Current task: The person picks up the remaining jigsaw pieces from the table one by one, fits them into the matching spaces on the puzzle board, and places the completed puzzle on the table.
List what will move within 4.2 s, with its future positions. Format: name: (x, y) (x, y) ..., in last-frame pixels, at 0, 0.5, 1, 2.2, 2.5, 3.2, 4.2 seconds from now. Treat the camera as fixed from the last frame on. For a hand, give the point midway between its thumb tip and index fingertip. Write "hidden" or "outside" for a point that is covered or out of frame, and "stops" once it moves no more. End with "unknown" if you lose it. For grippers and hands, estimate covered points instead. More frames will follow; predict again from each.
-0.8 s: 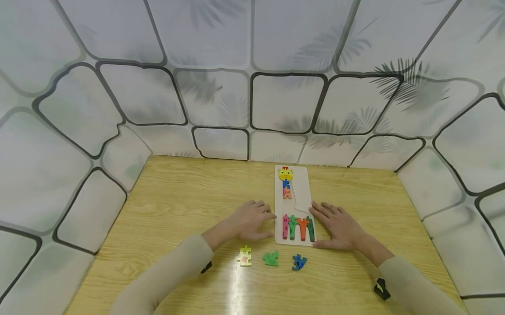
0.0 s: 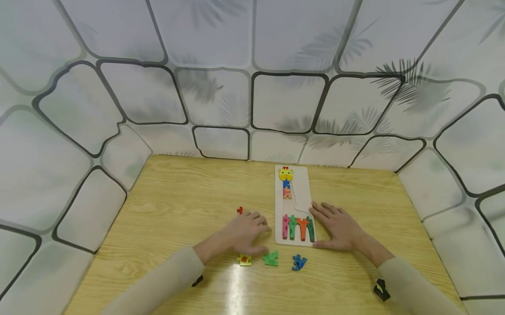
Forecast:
left hand: (270, 239) (269, 248) (269, 254) (267, 255) (266, 255) (264, 254) (262, 259)

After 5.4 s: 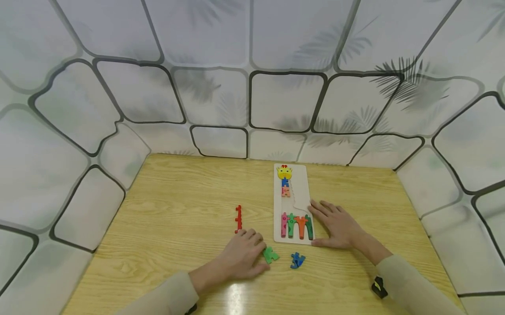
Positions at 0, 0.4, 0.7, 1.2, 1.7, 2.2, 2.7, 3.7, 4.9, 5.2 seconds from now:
light green jigsaw piece: (270, 255) (271, 255) (272, 254) (272, 254) (271, 254) (271, 253) (271, 252) (271, 244) (280, 231) (282, 227)
left hand: (267, 255) (269, 256) (271, 255) (270, 253) (269, 252) (270, 252) (270, 250) (269, 242) (279, 230) (282, 226)

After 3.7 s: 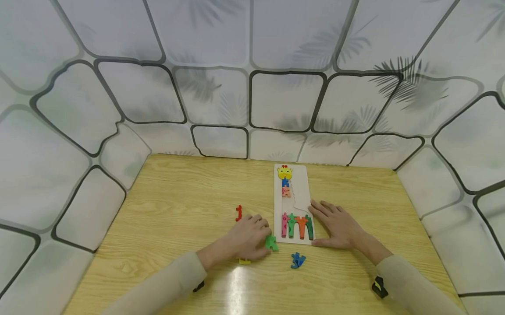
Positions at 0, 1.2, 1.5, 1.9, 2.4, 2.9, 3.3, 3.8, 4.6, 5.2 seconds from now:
light green jigsaw piece: (271, 244) (280, 231) (282, 227) (285, 222) (287, 215) (287, 208) (288, 204) stops
left hand: (269, 242) (280, 230) (283, 226) (285, 221) (285, 214) (287, 207) (287, 204) stops

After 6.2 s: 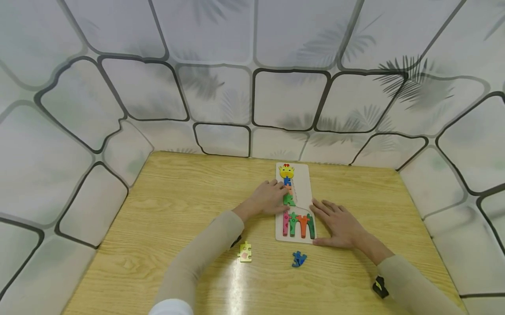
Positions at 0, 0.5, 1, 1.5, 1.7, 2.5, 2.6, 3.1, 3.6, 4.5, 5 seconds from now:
left hand: (288, 200) (282, 203) (274, 206) (262, 210) (258, 211) (246, 213) (245, 214) (243, 217) (243, 217) (247, 215) (251, 212)

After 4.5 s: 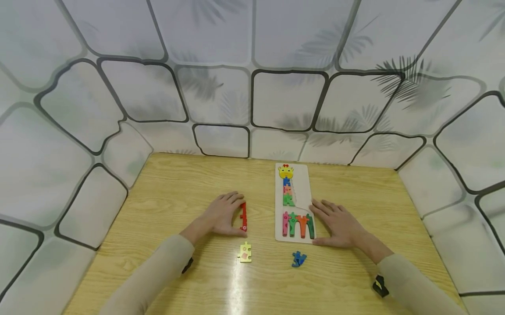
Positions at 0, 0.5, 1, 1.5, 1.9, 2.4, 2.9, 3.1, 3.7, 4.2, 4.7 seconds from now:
long red jigsaw piece: (244, 216) (248, 214) (255, 209) (265, 204) (272, 202) (279, 199) (285, 196) (286, 195) (289, 193) (291, 191) (291, 189)
left hand: (246, 215) (251, 212) (257, 207) (267, 203) (274, 201) (282, 198) (288, 197) (288, 195) (291, 193) (293, 191) (294, 189)

